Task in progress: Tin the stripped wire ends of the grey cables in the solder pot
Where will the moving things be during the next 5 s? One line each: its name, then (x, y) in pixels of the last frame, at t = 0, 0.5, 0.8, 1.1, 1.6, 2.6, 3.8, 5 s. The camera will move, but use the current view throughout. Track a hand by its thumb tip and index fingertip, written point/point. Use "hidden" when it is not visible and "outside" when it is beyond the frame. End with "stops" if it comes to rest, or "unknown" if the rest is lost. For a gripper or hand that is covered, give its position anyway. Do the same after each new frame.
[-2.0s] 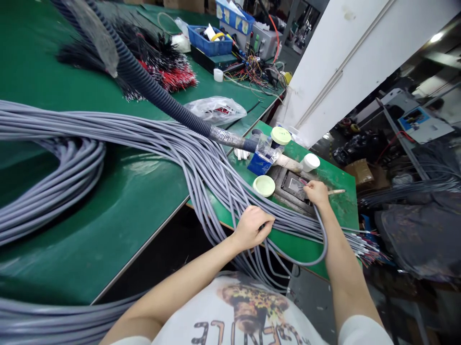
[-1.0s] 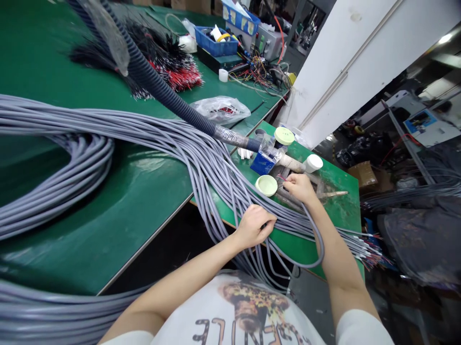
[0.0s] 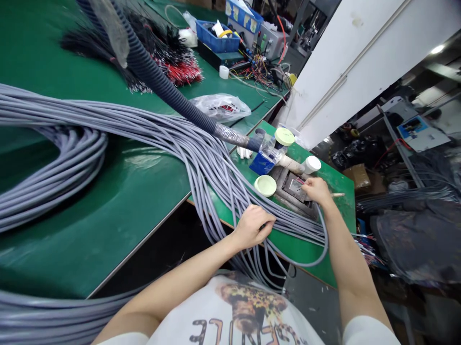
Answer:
grey cable with stripped wire ends: (324, 253) (320, 248) (322, 248) (330, 267) (322, 283) (297, 269) (283, 262) (314, 213)
left hand: (271, 223)/(275, 224) (271, 223)/(275, 223) (271, 223)/(275, 223) (274, 223)/(277, 223) (290, 215)/(287, 212) (296, 236)/(295, 242) (278, 223)/(281, 223) (273, 226)/(276, 223)
right hand: (305, 187)/(303, 189) (304, 187)/(303, 189) (305, 187)/(304, 189) (303, 196)/(306, 204) (295, 221)/(293, 221) (293, 221)/(292, 221) (294, 227)/(288, 221) (278, 170)/(275, 171)

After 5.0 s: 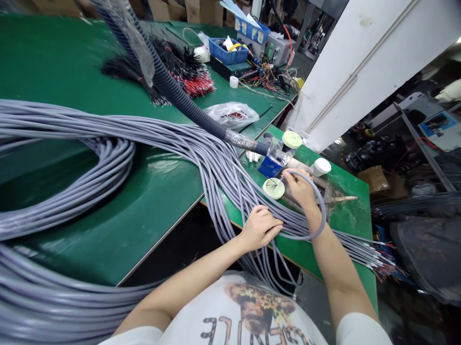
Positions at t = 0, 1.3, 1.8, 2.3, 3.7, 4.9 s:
grey cable with stripped wire ends: (323, 216) (335, 217) (356, 233) (307, 292) (305, 287) hidden
left hand: (281, 229)/(284, 225) (280, 228)/(284, 226) (281, 228)/(285, 225) (301, 236)/(305, 245) (308, 248)/(294, 256) (312, 260)/(315, 248)
right hand: (285, 173)/(282, 174) (321, 178)/(319, 178) (328, 191)/(325, 187) (297, 266)/(295, 261) (293, 264)/(295, 279) (328, 329)/outside

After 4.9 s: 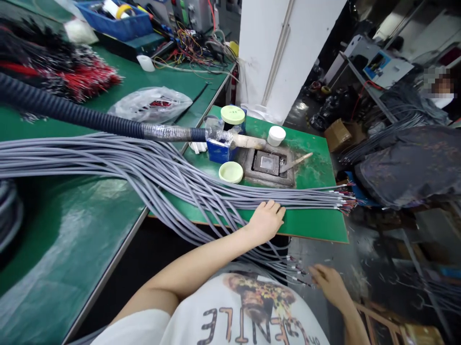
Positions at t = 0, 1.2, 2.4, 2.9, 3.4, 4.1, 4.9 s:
grey cable with stripped wire ends: hidden (276, 228) (277, 216) (275, 216) (275, 216) (278, 218) (294, 244)
left hand: (284, 223)/(285, 211) (270, 214)/(267, 220) (267, 199)/(267, 197) (265, 196)/(264, 196) (262, 194)/(262, 192) (258, 194)/(257, 196) (262, 199)/(263, 201)
right hand: (312, 269)/(317, 282) (271, 234)/(272, 239) (279, 219)/(275, 227) (276, 220)/(274, 228) (276, 220)/(274, 229) (277, 221)/(274, 230) (269, 200)/(262, 197)

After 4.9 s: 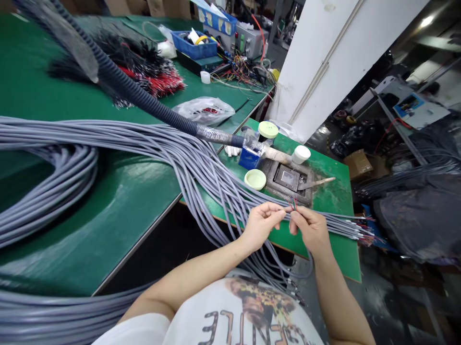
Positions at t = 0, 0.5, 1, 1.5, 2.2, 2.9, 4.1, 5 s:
grey cable with stripped wire ends: (311, 263) (302, 252) (298, 231) (296, 230) (308, 230) (308, 232) (306, 230) (307, 235)
left hand: (286, 211)/(284, 213) (275, 205)/(276, 205) (267, 215)/(269, 213) stops
right hand: (292, 213)/(284, 209) (278, 194)/(276, 199) (258, 174)/(260, 180) (259, 173)/(260, 179) (296, 178)/(295, 181) (293, 176)/(293, 181) (291, 173)/(292, 177) (295, 178)/(296, 184)

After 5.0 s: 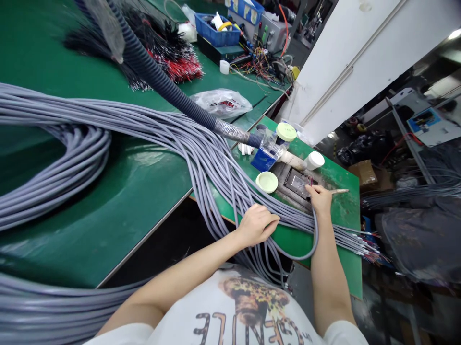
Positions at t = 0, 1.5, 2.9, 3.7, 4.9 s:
grey cable with stripped wire ends: (315, 246) (298, 256) (281, 250) (320, 209) (324, 203)
left hand: (276, 223)/(279, 221) (294, 221)/(299, 221) (275, 211)/(279, 214) (276, 227)/(280, 224) (274, 226)/(280, 222)
right hand: (308, 186)/(308, 192) (301, 223)/(300, 207) (290, 220)/(284, 213) (292, 171)/(288, 170) (310, 167)/(305, 167)

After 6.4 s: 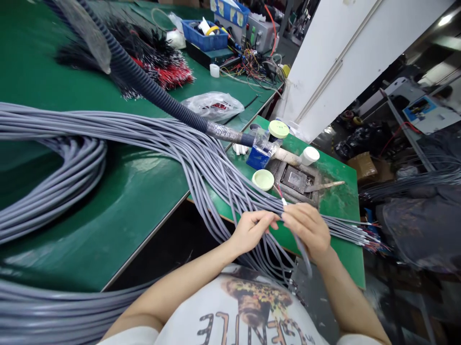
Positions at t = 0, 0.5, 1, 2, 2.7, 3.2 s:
grey cable with stripped wire ends: (304, 256) (275, 277) (276, 281) (276, 281) (276, 281) (330, 295)
left hand: (273, 215)/(278, 225) (274, 224)/(277, 234) (271, 224)/(275, 233) (272, 220)/(278, 227) (271, 217)/(276, 228) (297, 228)/(302, 219)
right hand: (290, 228)/(281, 220) (271, 263)/(258, 260) (267, 262)/(255, 259) (269, 259)/(256, 256) (270, 260)/(257, 258) (340, 287)/(325, 273)

